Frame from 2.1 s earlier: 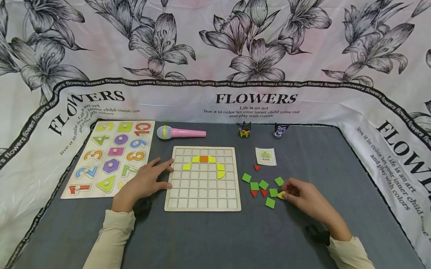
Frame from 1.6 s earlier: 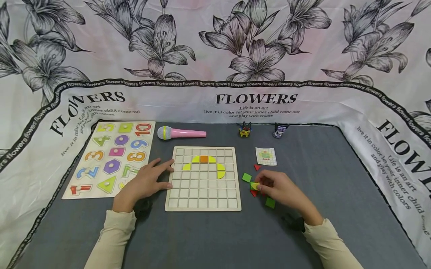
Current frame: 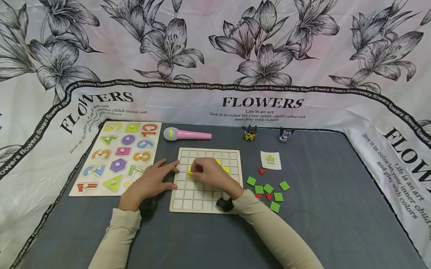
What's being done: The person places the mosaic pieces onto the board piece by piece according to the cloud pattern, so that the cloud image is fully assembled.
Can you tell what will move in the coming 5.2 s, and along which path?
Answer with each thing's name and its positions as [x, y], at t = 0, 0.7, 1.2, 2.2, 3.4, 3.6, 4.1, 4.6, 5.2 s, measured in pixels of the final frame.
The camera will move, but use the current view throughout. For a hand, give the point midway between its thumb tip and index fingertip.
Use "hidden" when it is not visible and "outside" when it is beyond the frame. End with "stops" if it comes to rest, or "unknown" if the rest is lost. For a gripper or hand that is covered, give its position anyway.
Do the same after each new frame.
green square mosaic piece: [251, 181] [251, 181] [251, 181] hidden [233, 174] [226, 173] [213, 170] [205, 169] [199, 169]
right hand: [196, 174] [196, 173] [204, 173] [245, 175] [237, 172] [231, 170] [218, 168] [211, 166] [205, 165]

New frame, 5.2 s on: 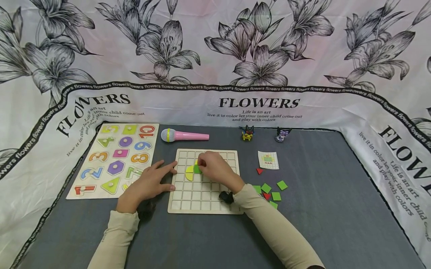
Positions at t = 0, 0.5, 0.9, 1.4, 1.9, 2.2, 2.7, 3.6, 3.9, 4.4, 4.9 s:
green square mosaic piece: [258, 189] [258, 189] [258, 189] [258, 189] [258, 189] [258, 189] [257, 189] [248, 183] [242, 179] [228, 174] [214, 169]
right hand: [202, 166] [204, 169] [213, 171] [234, 171] [256, 176] [259, 184] [258, 188] [251, 180] [245, 177] [232, 172] [218, 167]

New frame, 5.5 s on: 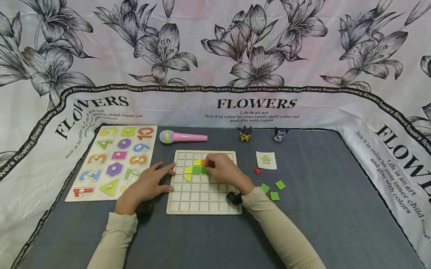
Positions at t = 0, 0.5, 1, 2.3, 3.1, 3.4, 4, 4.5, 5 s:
green square mosaic piece: [265, 188] [265, 188] [265, 188] [264, 189] [262, 187] [256, 181] [232, 174] [217, 169] [213, 170]
right hand: [210, 168] [209, 169] [212, 172] [262, 181] [265, 186] [257, 179] [235, 173] [221, 168] [217, 168]

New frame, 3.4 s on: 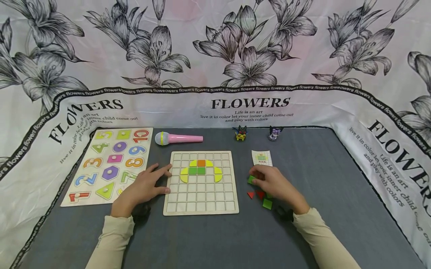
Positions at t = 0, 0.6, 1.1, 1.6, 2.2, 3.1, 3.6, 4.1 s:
green square mosaic piece: [252, 180] [228, 174] [212, 169] stops
right hand: [253, 178] [230, 172] [217, 167] [213, 168] [213, 172] [254, 173] [273, 179] [276, 182]

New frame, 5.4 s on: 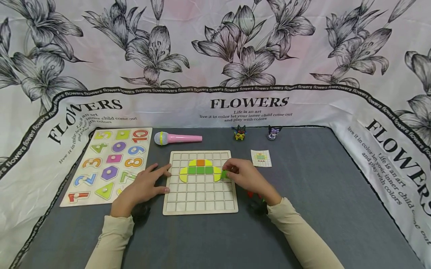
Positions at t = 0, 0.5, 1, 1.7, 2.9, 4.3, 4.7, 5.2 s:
green square mosaic piece: [224, 174] [211, 176] stops
green square mosaic piece: [270, 193] [270, 193] [270, 193] [270, 193] [270, 193] [247, 180] [228, 178] [209, 176]
right hand: [227, 172] [215, 174] [213, 176] [215, 178] [264, 184] [248, 178] [230, 176] [210, 172]

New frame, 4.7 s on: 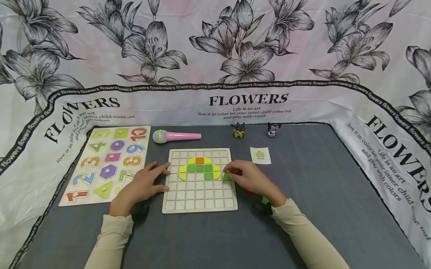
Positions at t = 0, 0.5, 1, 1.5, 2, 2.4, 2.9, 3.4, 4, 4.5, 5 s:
green square mosaic piece: [228, 176] [208, 174] [199, 176] stops
green square mosaic piece: [265, 200] [265, 200] [265, 200] [265, 200] [265, 200] [265, 200] [265, 200] [266, 200] [263, 191] [244, 185] [224, 180]
right hand: [229, 174] [209, 170] [203, 173] [203, 176] [207, 177] [226, 177] [252, 182] [266, 199] [265, 189] [249, 183] [229, 177]

